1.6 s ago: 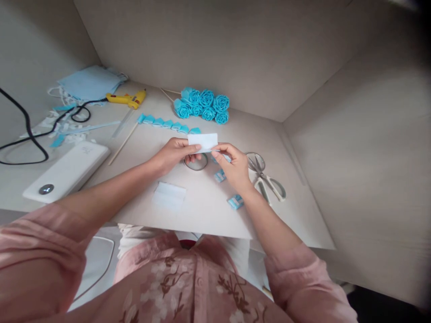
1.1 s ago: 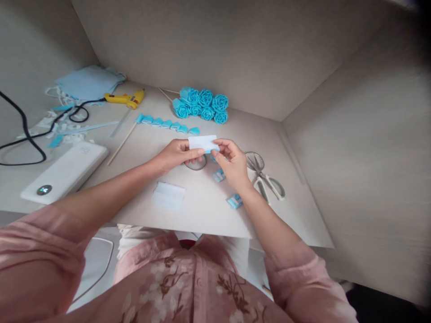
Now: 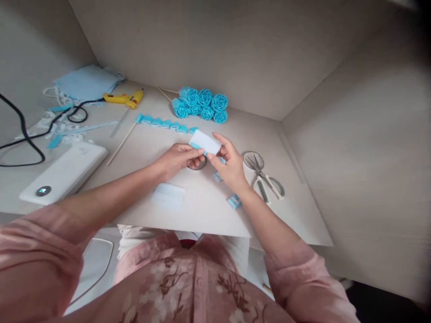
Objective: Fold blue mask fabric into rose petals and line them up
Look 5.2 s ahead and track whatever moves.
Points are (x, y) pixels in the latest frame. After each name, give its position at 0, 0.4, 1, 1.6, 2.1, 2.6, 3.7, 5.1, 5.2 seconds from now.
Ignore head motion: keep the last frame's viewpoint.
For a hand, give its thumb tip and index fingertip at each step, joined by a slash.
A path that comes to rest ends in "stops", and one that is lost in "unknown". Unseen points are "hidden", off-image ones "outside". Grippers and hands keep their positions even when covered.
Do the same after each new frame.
white and blue mask fabric piece: (205, 143) (203, 142) (204, 144) (202, 143) (189, 130) (193, 148) hidden (195, 164) (195, 164)
thin white tape roll: (195, 161) (195, 161) (195, 161) (195, 161) (194, 159) (219, 140) (213, 145) (209, 140) (209, 141)
left hand: (208, 150)/(202, 158) (204, 146)/(197, 155) (204, 147)/(197, 156) (205, 147)/(196, 156) (187, 127)/(183, 137) (190, 138)/(180, 150) (202, 145)/(202, 154) (201, 145)/(203, 129) (203, 152)/(207, 142)
right hand: (207, 154)/(211, 135) (217, 153)/(213, 132) (204, 159)/(203, 161) (204, 158)/(206, 160) (195, 171)/(194, 165) (237, 137)/(232, 145) (226, 138)/(223, 141) (222, 141)/(221, 131) (222, 141)/(221, 132)

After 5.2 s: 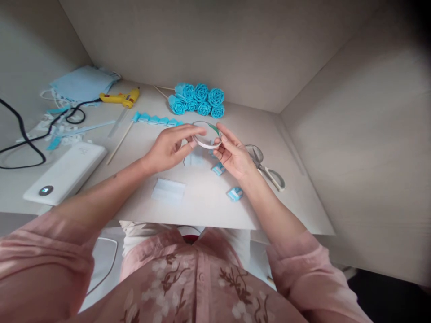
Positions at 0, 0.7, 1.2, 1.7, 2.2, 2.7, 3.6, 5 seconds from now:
thin white tape roll: (206, 135) (206, 132) (203, 129) (200, 128) (202, 127) (207, 133) (213, 138) (196, 129)
white-handled scissors: (265, 171) (265, 171) (263, 171) (248, 163) (219, 148) (219, 152) (225, 149) (218, 154)
left hand: (200, 146)/(204, 136) (201, 142)/(200, 144) (197, 134)/(197, 140) (192, 125)/(196, 139) (193, 128)/(202, 142) (200, 141)/(206, 151) (202, 147)/(207, 155) (188, 120)/(190, 142)
right hand: (219, 135)/(218, 126) (271, 163)/(265, 157) (263, 177)/(268, 164) unknown

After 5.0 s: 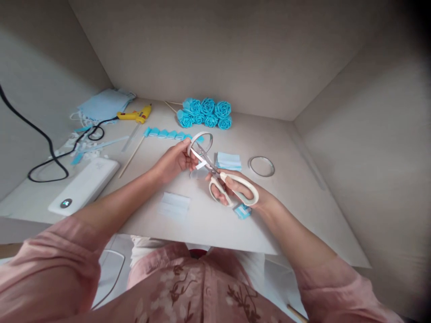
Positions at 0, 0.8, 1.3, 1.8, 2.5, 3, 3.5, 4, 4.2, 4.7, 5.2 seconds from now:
thin white tape roll: (201, 144) (211, 153) (213, 149) (213, 149) (210, 150) (209, 157) (208, 163) (195, 152) (195, 149) (194, 148) (198, 151)
white-handled scissors: (218, 176) (219, 175) (221, 173) (222, 172) (221, 173) (212, 176) (221, 178) (205, 200) (216, 187) (227, 169) (224, 174)
left hand: (192, 137)/(194, 157) (202, 159)/(210, 172) (199, 156)/(210, 162) (196, 150)/(206, 162) (201, 154)/(195, 170) (204, 157)/(201, 167) (197, 148)/(206, 165) (196, 144)/(191, 153) (191, 138)/(190, 149) (191, 149)/(202, 140) (194, 142)/(207, 147)
right hand: (224, 177)/(208, 181) (228, 174)/(208, 182) (230, 171)/(209, 179) (231, 173)/(209, 179) (225, 175)/(204, 178) (212, 193)/(203, 178) (230, 187)/(210, 186) (203, 217)/(199, 203) (211, 209)/(203, 191) (241, 167)/(213, 177) (235, 171)/(212, 185)

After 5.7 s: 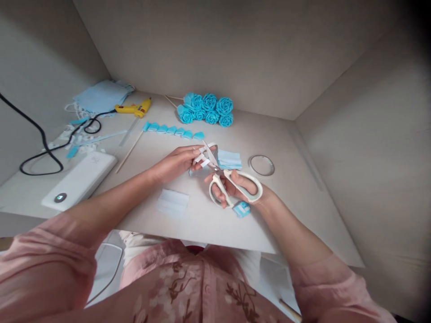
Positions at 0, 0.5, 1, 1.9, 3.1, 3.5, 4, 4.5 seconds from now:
thin white tape roll: (206, 153) (211, 157) (212, 156) (212, 154) (197, 148) (196, 148) (204, 155) (206, 155)
left hand: (205, 151)/(214, 155) (209, 159)/(207, 170) (206, 161)/(203, 171) (201, 151)/(209, 167) (194, 146)/(208, 143) (195, 138)/(211, 144) (200, 147)/(215, 152) (200, 150)/(215, 153)

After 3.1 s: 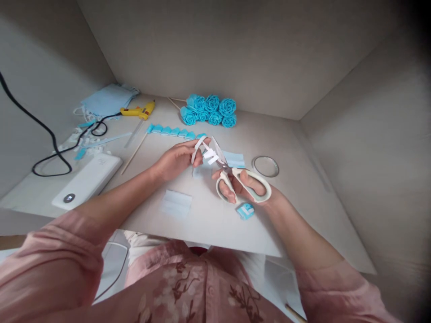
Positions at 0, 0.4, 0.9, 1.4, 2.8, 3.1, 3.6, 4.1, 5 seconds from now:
thin white tape roll: (200, 150) (199, 150) (206, 156) (208, 157) (207, 155) (205, 154) (202, 158) (201, 152) (198, 151)
white-handled scissors: (229, 170) (225, 175) (225, 175) (223, 176) (225, 175) (224, 175) (219, 180) (217, 181) (214, 179)
left hand: (197, 148)/(211, 144) (198, 139)/(213, 146) (203, 149)/(217, 153) (202, 151)/(218, 155) (196, 141)/(218, 158) (193, 139)/(212, 161) (188, 131)/(207, 162) (199, 149)/(203, 156) (199, 147)/(202, 155)
right hand: (242, 171)/(214, 181) (237, 173)/(213, 187) (238, 172)/(214, 189) (237, 175)/(211, 192) (240, 171)/(209, 186) (234, 171)/(208, 183) (225, 178)/(203, 185) (219, 180)/(204, 186) (219, 187)/(202, 182)

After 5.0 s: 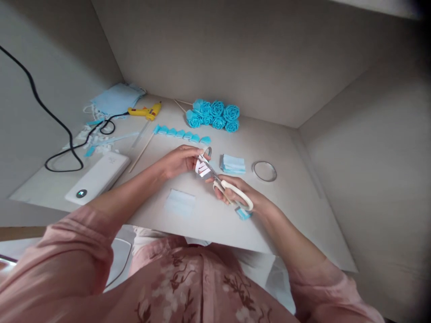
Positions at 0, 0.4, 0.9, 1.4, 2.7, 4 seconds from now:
thin white tape roll: (205, 155) (202, 155) (194, 146) (198, 154) (215, 156) (213, 162)
white-handled scissors: (219, 181) (219, 180) (205, 195) (229, 177) (229, 174) (222, 180)
left hand: (206, 152)/(207, 159) (209, 149)/(207, 159) (202, 138)/(201, 148) (201, 137)/(202, 151) (211, 159)/(219, 158) (200, 139)/(207, 162)
right hand: (223, 190)/(207, 183) (213, 195)/(211, 176) (208, 205)/(205, 187) (239, 178)/(215, 180) (238, 171)/(217, 181) (225, 182)/(210, 187)

